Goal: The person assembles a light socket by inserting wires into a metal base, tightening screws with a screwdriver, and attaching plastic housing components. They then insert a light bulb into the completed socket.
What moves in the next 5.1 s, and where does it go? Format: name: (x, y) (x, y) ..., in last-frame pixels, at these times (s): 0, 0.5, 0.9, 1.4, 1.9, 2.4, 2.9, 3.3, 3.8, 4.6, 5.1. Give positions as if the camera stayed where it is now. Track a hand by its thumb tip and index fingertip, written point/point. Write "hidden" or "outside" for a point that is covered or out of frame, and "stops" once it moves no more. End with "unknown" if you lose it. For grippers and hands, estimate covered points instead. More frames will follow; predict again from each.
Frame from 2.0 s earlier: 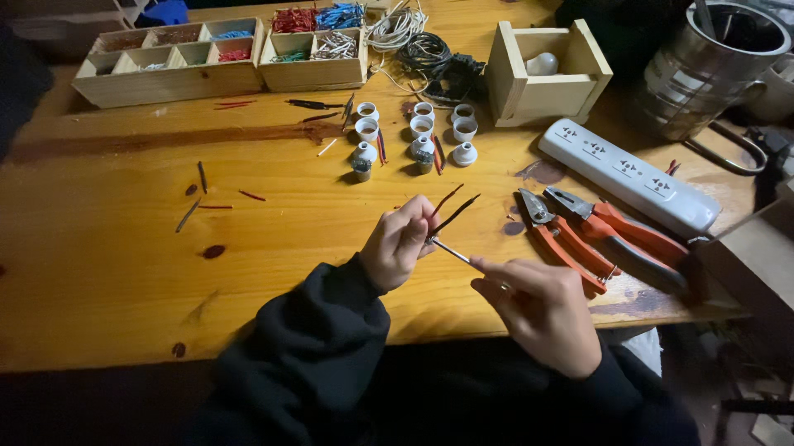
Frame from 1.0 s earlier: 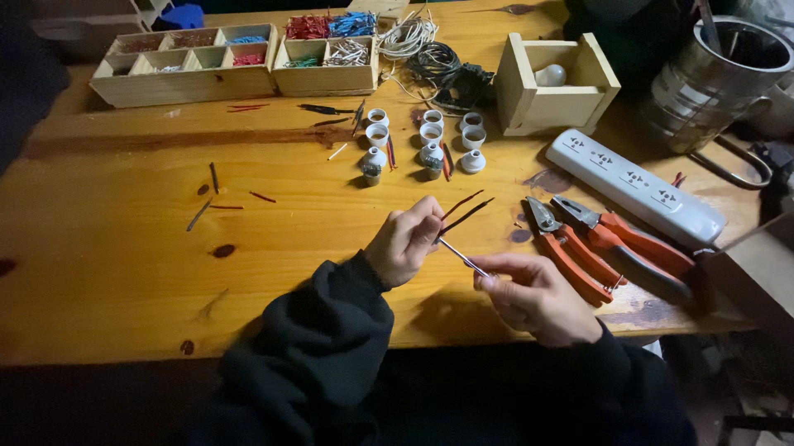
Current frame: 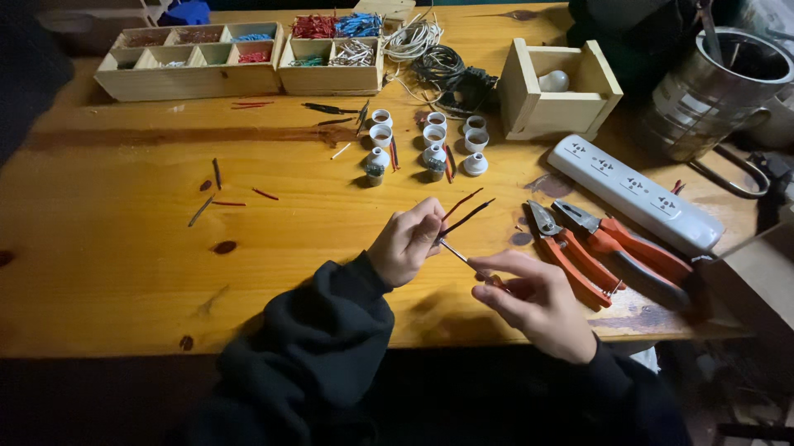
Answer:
metal socket base with red and black wires: (438, 240) (439, 242) (440, 239) (440, 241) (436, 236) (423, 221) (424, 226) (429, 228) (437, 238) (427, 222) (451, 237)
screwdriver with clear red handle: (481, 271) (477, 273) (482, 272) (478, 274) (476, 270) (489, 250) (479, 257) (477, 256) (477, 264) (513, 236) (494, 241)
left hand: (442, 217)/(443, 236) (443, 222)/(438, 241) (437, 214)/(445, 236) (439, 218)/(438, 235) (446, 223)/(438, 232) (412, 184)/(437, 210) (405, 186)/(440, 216) (415, 194)/(445, 218) (437, 215)/(441, 235) (424, 187)/(443, 206) (453, 209)/(468, 216)
right hand: (476, 287)/(465, 261) (485, 281)/(465, 264) (487, 288)/(468, 261) (474, 293)/(463, 264) (485, 276)/(465, 260) (480, 276)/(479, 247) (481, 278)/(474, 257) (479, 277)/(470, 255) (477, 288)/(467, 266) (511, 255)/(507, 239) (495, 254)/(495, 238)

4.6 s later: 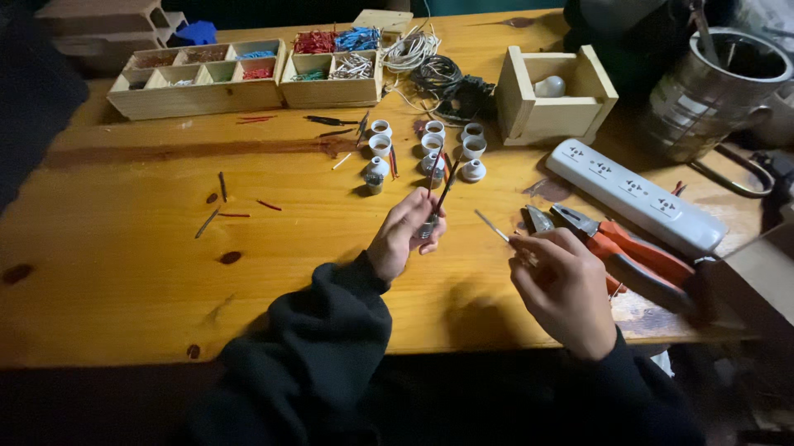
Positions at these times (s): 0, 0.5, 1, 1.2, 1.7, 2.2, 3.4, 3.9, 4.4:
metal socket base with red and black wires: (427, 229) (451, 244) (473, 270) (477, 272) (467, 261) (453, 262) (433, 235) stops
screwdriver with clear red handle: (511, 242) (496, 247) stops
white plastic socket cap: (473, 171) (473, 171) (473, 171) (473, 171) (473, 171) (473, 171) (473, 171) (480, 188) (475, 162)
left hand: (422, 196)/(443, 213) (452, 216)/(467, 223) (478, 253)/(487, 269) (480, 255)/(485, 275) (484, 252)/(487, 261) (483, 254)/(477, 277) (468, 227)/(469, 240) (457, 221)/(455, 238) (454, 219)/(453, 242)
right hand: (510, 261)/(506, 244) (497, 259)/(496, 244) (508, 245)/(501, 246) (503, 250)/(501, 257) (506, 246)/(504, 253) (493, 257)/(491, 256) (482, 194)/(492, 178) (473, 191)/(483, 176) (472, 176)/(472, 148)

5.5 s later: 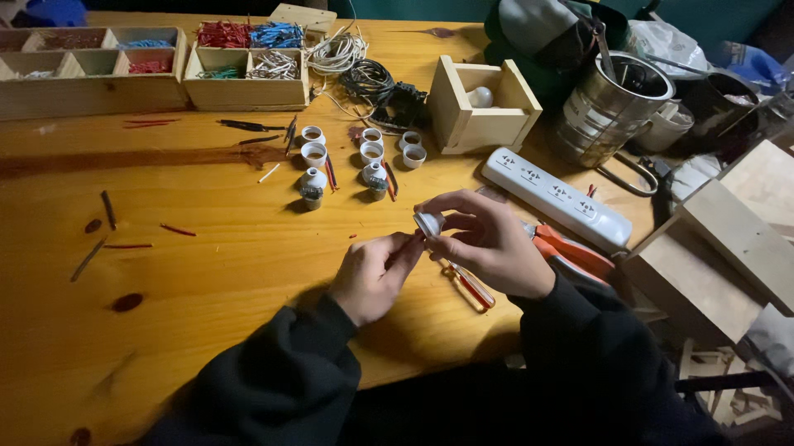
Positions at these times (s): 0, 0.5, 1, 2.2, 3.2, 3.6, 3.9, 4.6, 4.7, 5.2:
white plastic socket cap: (429, 224) (437, 239) (443, 245) (443, 253) (438, 255) (440, 254) (432, 260) (427, 274) (428, 274) (454, 252)
left hand: (420, 241)/(416, 264) (422, 248)/(416, 275) (416, 249)/(405, 280) (421, 250)/(423, 257) (414, 249)/(415, 254) (420, 256)/(421, 263) (408, 260)/(411, 256) (411, 271)/(417, 237) (410, 272)/(418, 239) (415, 253)/(420, 238)
right hand: (426, 245)/(423, 212) (438, 259)/(429, 228) (440, 264)/(431, 235) (441, 272)/(438, 237) (439, 277)/(436, 247) (440, 276)/(438, 245) (439, 272)/(433, 250) (438, 278)/(437, 261) (439, 277)/(436, 264) (468, 253)/(467, 241)

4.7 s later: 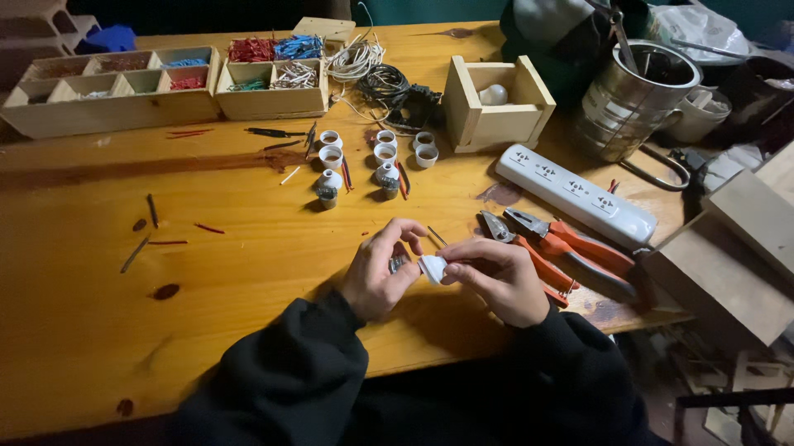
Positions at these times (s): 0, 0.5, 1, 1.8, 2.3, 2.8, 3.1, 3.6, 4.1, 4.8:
metal socket base with red and black wires: (398, 263) (413, 245) (424, 247) (443, 254) (440, 255) (442, 255) (444, 257) (443, 261) (441, 257) (433, 249)
white plastic socket cap: (433, 268) (460, 246) (465, 249) (464, 249) (464, 251) (468, 253) (467, 255) (467, 253) stops
left hand: (416, 266)/(424, 235) (422, 247)/(428, 234) (431, 263)/(430, 235) (440, 271)/(441, 236) (442, 271)/(439, 236) (441, 270)/(438, 239) (443, 270)/(442, 240) (442, 271)/(445, 246) (442, 271)/(440, 244) (436, 262)/(430, 235)
right hand: (444, 271)/(441, 258) (474, 248)/(473, 236) (480, 244)/(476, 229) (468, 257)/(462, 239) (471, 254)/(461, 235) (474, 261)/(457, 238) (477, 255)/(455, 241) (472, 255)/(460, 244) (474, 248)/(457, 244) (481, 242)/(469, 235)

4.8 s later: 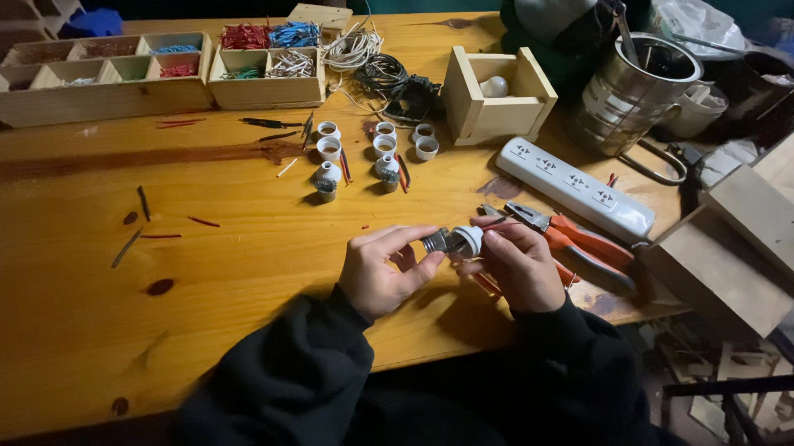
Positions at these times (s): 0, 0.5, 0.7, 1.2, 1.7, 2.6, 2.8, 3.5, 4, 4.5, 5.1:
metal socket base with red and black wires: (438, 242) (440, 243) (442, 246) (450, 257) (448, 254) (443, 245) (443, 247) (446, 251) (443, 253) stops
left hand: (441, 255)/(435, 227) (441, 256)/(436, 231) (442, 257)/(441, 233) (448, 270)/(450, 243) (449, 268)/(450, 241) (443, 258)/(442, 231) (443, 259)/(442, 233) (447, 264)/(447, 237) (446, 266)/(447, 241) (447, 265)/(444, 239) (443, 263)/(441, 237)
right hand: (486, 234)/(472, 227) (499, 229)/(491, 219) (503, 229)/(490, 221) (489, 230)/(489, 236) (486, 232)/(489, 234) (500, 229)/(499, 227) (496, 233)/(494, 229) (467, 256)/(468, 232) (459, 265)/(463, 233) stops

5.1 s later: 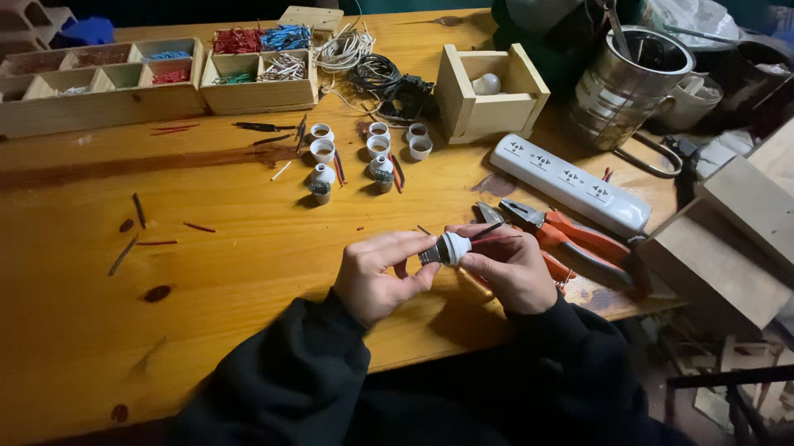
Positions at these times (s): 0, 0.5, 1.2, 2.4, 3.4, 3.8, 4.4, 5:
white plastic socket cap: (457, 248) (456, 249) (452, 250) (433, 235) (439, 243) stops
left hand: (437, 263)/(434, 237) (439, 262)/(437, 237) (439, 264)/(439, 237) (442, 263)/(422, 222) (440, 257)/(430, 235) (424, 237)/(433, 228) (419, 246)/(434, 224) (422, 253)/(434, 226)
right hand: (455, 260)/(459, 229) (451, 262)/(455, 233) (449, 262)/(453, 235) (436, 256)/(444, 223) (444, 261)/(442, 237) (445, 258)/(435, 235) (446, 256)/(437, 239) (449, 253)/(441, 235)

